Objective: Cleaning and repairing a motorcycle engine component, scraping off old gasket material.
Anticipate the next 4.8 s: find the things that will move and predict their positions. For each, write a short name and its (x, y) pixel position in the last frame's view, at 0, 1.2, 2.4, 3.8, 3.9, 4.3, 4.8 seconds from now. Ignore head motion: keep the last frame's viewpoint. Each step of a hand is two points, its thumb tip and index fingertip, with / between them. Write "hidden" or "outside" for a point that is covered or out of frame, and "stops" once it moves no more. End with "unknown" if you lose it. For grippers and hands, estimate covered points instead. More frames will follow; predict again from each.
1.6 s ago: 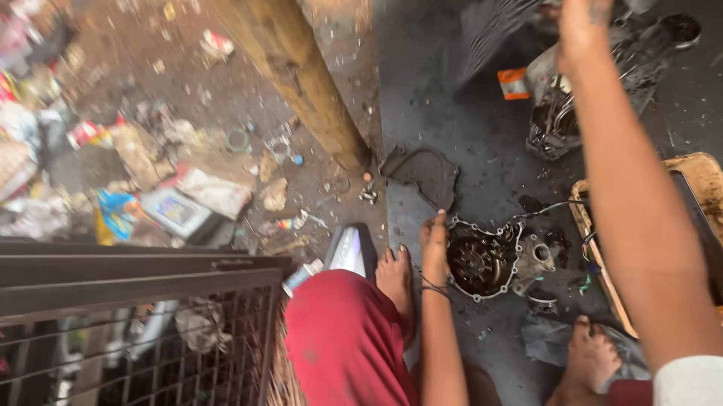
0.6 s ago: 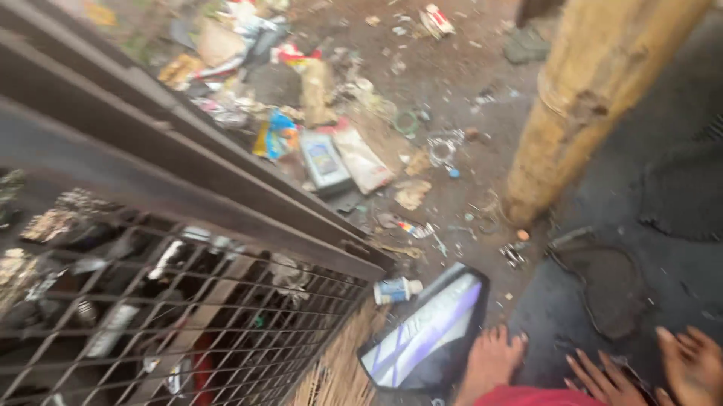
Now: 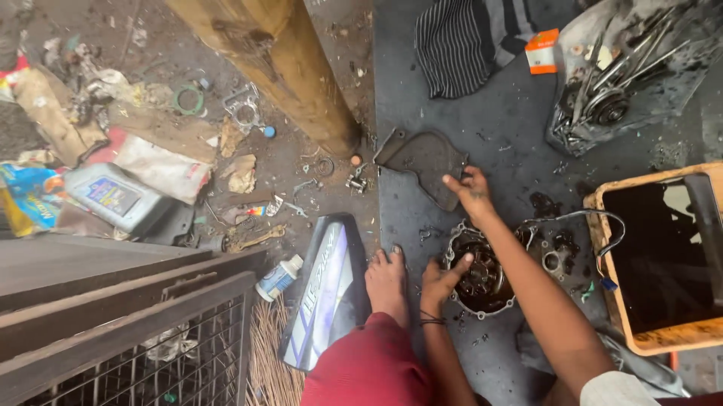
dark grimy sprocket cover: (425, 164) (606, 172) (538, 230) (501, 269) (505, 272) (489, 261) (488, 265)
engine stator cover with wire: (483, 268) (415, 153) (405, 156) stops
left hand: (471, 256)/(449, 257) (415, 173)/(421, 176) (464, 192)/(455, 206) (427, 244)/(426, 252) (433, 247)/(432, 246) (404, 231)/(409, 248) (400, 229)/(413, 238)
right hand: (447, 177)/(468, 166) (611, 196)/(634, 176) (543, 234)/(568, 225) (517, 233)/(523, 219) (520, 234)/(527, 218) (534, 232)/(518, 222) (531, 246)/(536, 216)

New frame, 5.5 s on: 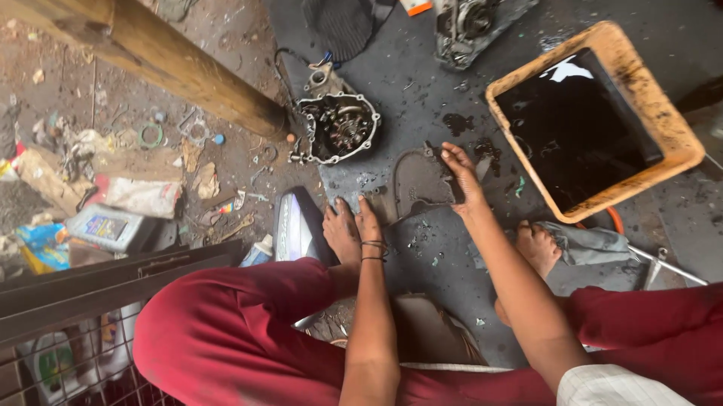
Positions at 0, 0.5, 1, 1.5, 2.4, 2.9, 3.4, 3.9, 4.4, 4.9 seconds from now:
dark grimy sprocket cover: (418, 184) (413, 191) (396, 190) (391, 190) (380, 169) (413, 154) (430, 172) (440, 166) (444, 142) (432, 110)
left hand: (353, 208)/(337, 202) (362, 208)/(338, 203) (366, 202)/(391, 204) (380, 199)/(400, 201) (396, 181)/(412, 187) (398, 166)/(417, 169) (335, 63)/(327, 83) (454, 223)/(436, 70) (449, 140)/(441, 118) (452, 114)/(460, 126)
right hand: (444, 153)/(444, 145) (436, 156)/(446, 154) (415, 151)/(421, 139) (399, 147)/(392, 136) (397, 152)/(386, 111) (418, 134)/(424, 97) (463, 146)/(467, 110) (459, 138)/(458, 107) (459, 128)/(459, 112) (466, 128)/(476, 106)

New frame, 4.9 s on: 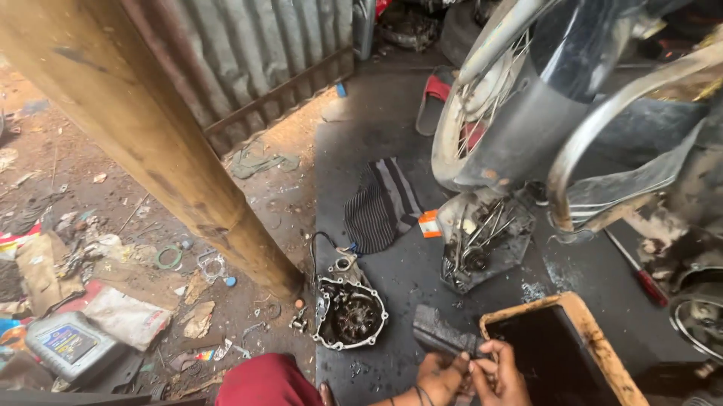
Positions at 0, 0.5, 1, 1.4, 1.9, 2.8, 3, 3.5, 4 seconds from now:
dark grimy sprocket cover: (444, 335) (423, 345) (430, 348) (423, 347) (412, 356) (439, 313) (470, 309) (489, 277) (490, 253)
left hand: (464, 352)/(468, 362) (452, 363)/(452, 366) (445, 383)/(445, 392) (445, 375)/(439, 384) (433, 371)/(430, 377) (451, 353)/(443, 358) (463, 353)/(449, 338) (481, 333)/(471, 330) (481, 308)/(482, 340)
right hand: (472, 365)/(484, 346) (475, 377)/(485, 340) (465, 378)/(485, 334) (455, 374)/(474, 332) (448, 374)/(458, 336) (461, 350)/(484, 334) (472, 346)/(504, 335) (490, 325)/(534, 330) (493, 307)/(532, 329)

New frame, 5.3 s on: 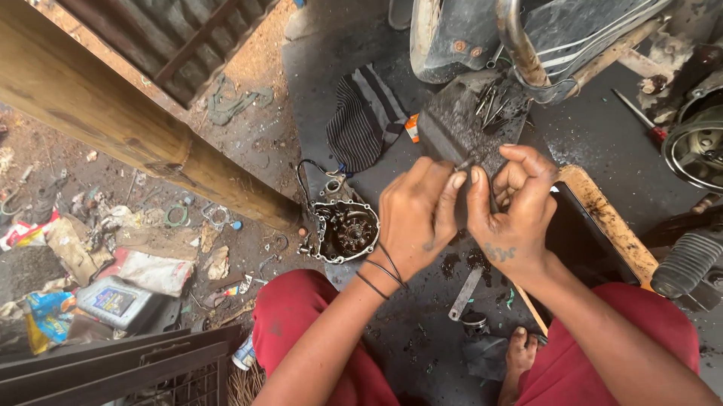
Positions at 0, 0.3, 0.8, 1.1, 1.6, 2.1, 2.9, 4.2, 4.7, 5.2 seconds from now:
dark grimy sprocket cover: (465, 126) (450, 116) (438, 134) (447, 217) (456, 111) (412, 139) (345, 273) (381, 288) (388, 264) (387, 292)
metal piston: (473, 321) (473, 321) (473, 321) (473, 321) (473, 321) (473, 321) (469, 331) (449, 336) (424, 340) (463, 323)
left hand: (460, 178)/(452, 172) (433, 157)/(443, 180) (424, 174)/(436, 143) (437, 170)/(444, 150) (442, 156)/(442, 161) (409, 196)/(428, 220) (363, 291)/(350, 296) (381, 298)/(376, 304) (397, 309)/(393, 308) (379, 291)/(364, 302)
right hand: (476, 170)/(509, 147) (460, 159)/(485, 147) (460, 155)/(486, 124) (461, 159)/(483, 129) (460, 161)/(487, 143) (432, 199)/(456, 211) (458, 343)/(489, 314) (443, 333)/(480, 303) (431, 336)/(442, 316) (448, 318)/(483, 285)

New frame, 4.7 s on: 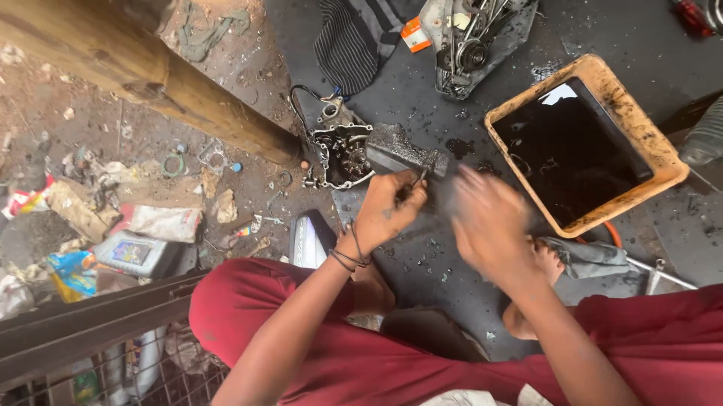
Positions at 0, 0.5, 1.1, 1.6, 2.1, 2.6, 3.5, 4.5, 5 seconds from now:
dark grimy sprocket cover: (409, 160) (410, 187) (424, 170) (424, 170) (444, 167) (439, 177) (481, 164) (505, 260) (486, 269)
metal piston: (454, 189) (490, 176) (517, 176) (503, 194) (536, 202) (508, 188) (503, 176) (520, 197) (509, 195)
left hand: (422, 193)/(418, 197) (403, 180)/(390, 195) (399, 215)/(389, 203) (429, 240)/(418, 224) (453, 202)/(450, 202) (426, 188)/(429, 192) (434, 174)/(433, 165) (439, 271)/(444, 261) (435, 289)/(437, 279)
right hand: (458, 209)/(469, 175) (473, 193)/(507, 147) (516, 173)/(529, 156) (510, 184)/(508, 188) (542, 195)/(540, 196) (504, 189)/(522, 173) (478, 192)/(527, 161) (507, 220)/(521, 165) (488, 232)/(501, 196)

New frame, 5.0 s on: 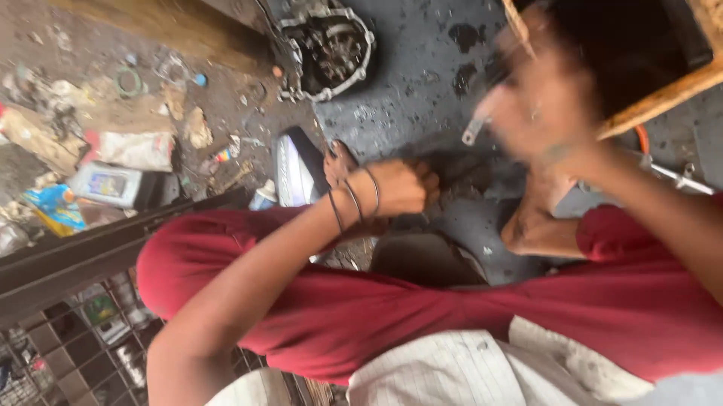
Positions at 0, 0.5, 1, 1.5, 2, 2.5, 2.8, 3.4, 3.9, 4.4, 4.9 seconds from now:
dark grimy sprocket cover: (454, 171) (447, 188) (454, 188) (443, 159) (431, 121) (426, 83) (451, 95) (449, 131) (433, 117) (454, 119) (468, 137)
metal piston: (503, 77) (455, 177) (505, 96) (480, 132) (476, 137) (471, 142) (474, 141) (481, 139) (649, 43) hidden hidden
left hand: (419, 196)/(421, 186) (413, 207)/(422, 194) (434, 208)/(439, 195) (430, 172)/(421, 186) (445, 199)/(441, 196) (424, 171)/(426, 160) (442, 153)/(425, 159) (419, 125)/(409, 126) (397, 111)/(386, 117) (414, 103)/(402, 107) (428, 112)/(411, 115)
right hand: (475, 127)/(493, 80) (477, 164)/(482, 149) (514, 83)/(519, 59) (459, 154)/(472, 103) (490, 115)/(498, 87) (469, 172)/(487, 115) (458, 157)/(492, 90) (485, 148)/(520, 78) (604, 103)/(572, 93) (451, 168)/(438, 147) (454, 133)/(470, 73)

